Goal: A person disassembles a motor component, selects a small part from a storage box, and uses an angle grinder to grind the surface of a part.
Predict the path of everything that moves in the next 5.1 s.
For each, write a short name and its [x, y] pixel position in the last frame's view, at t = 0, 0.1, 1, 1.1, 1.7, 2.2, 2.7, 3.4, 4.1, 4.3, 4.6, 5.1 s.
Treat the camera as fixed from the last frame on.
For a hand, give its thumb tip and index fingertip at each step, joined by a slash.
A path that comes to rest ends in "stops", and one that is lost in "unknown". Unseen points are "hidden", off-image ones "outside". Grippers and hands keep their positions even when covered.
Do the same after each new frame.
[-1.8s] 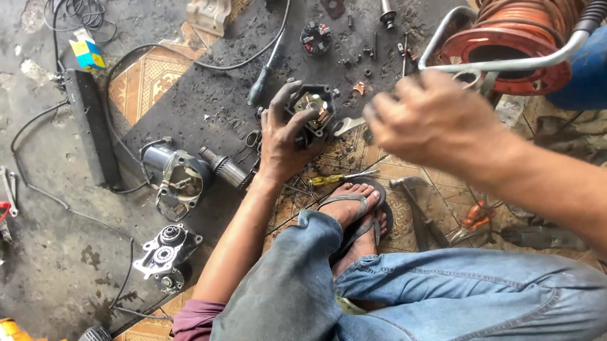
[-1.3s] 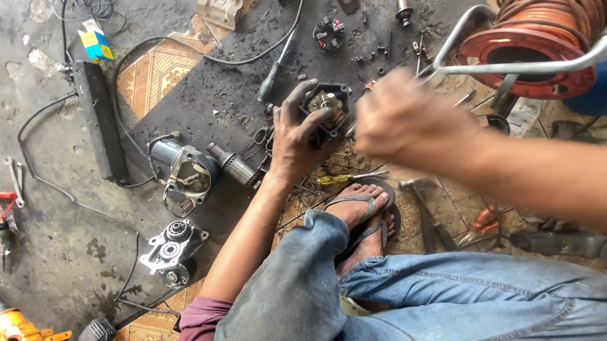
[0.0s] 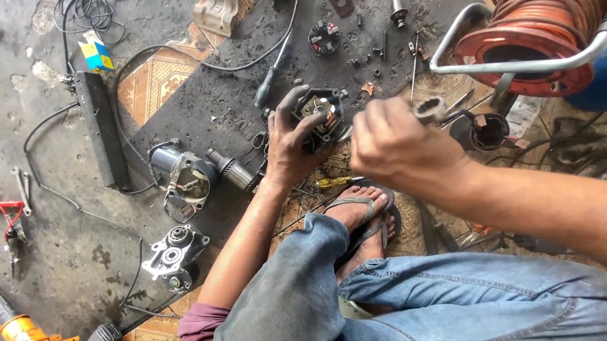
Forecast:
silver combination wrench: [387, 121] [390, 102] [415, 103] [414, 107] [383, 95] [402, 117] [389, 119] [378, 90] [391, 131] [399, 125] [369, 135] [374, 139]
right hand: [377, 103]/[403, 132] [379, 92]/[403, 115] [424, 98]/[400, 92] [416, 100]/[398, 101] [396, 96]/[373, 89] [416, 115]/[388, 107] [389, 100]/[410, 127] [393, 87]/[377, 86] [374, 136]/[370, 130] [380, 125]/[376, 122] [356, 133]/[354, 134] [367, 142]/[364, 142]

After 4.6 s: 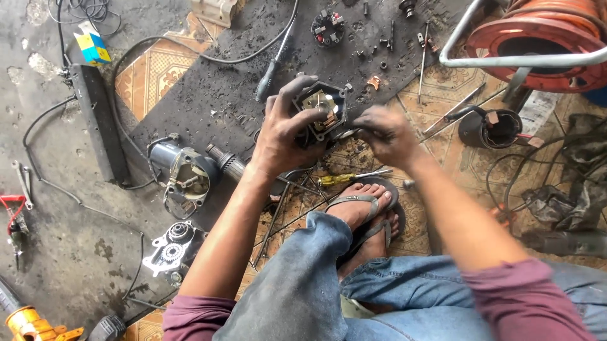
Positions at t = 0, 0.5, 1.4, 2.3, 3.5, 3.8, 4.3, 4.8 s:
silver combination wrench: [368, 130] [373, 134] [370, 127] [374, 128] [365, 133] [392, 111] [391, 123] [370, 129]
right hand: [354, 129]/[352, 129] [365, 138]/[362, 137] [354, 127]/[353, 127] [365, 134]/[363, 133] [348, 138]/[346, 137] [371, 117]/[368, 116] [377, 127]/[370, 127] [360, 133]/[356, 129]

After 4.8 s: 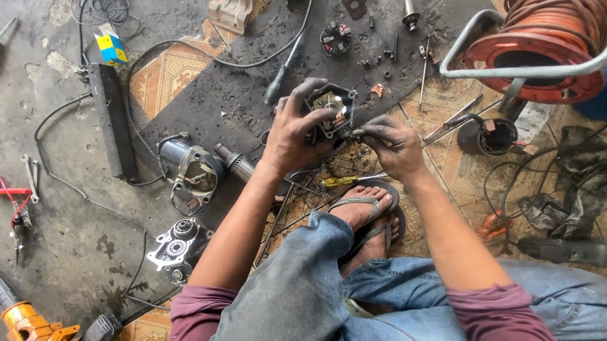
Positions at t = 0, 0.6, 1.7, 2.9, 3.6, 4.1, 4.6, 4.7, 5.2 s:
silver combination wrench: [373, 134] [416, 98] [385, 127] [414, 155] stops
left hand: [335, 140]/[337, 115] [335, 140]/[337, 114] [336, 140]/[330, 96] [333, 138]/[337, 104] [334, 139]/[336, 108] [335, 136]/[335, 106] [333, 135]/[335, 109] [333, 135]/[336, 108] [330, 133]/[339, 103]
right hand: [363, 138]/[360, 134] [379, 113]/[371, 118] [368, 133]/[365, 132] [353, 129]/[349, 135] [352, 131]/[345, 136] [342, 132]/[345, 135] [348, 133]/[348, 139] [345, 135]/[347, 140] [351, 131]/[348, 129]

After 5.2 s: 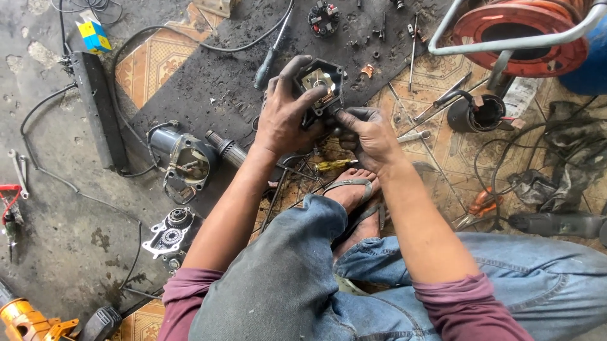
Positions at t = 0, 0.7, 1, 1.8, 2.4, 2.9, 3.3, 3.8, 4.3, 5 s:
right hand: [341, 116]/[338, 115] [337, 116]/[336, 117] [335, 117]/[338, 122] [340, 120]/[344, 116] [345, 112]/[342, 118] [353, 106]/[347, 116] [339, 114]/[343, 111] [344, 112]/[341, 115] stops

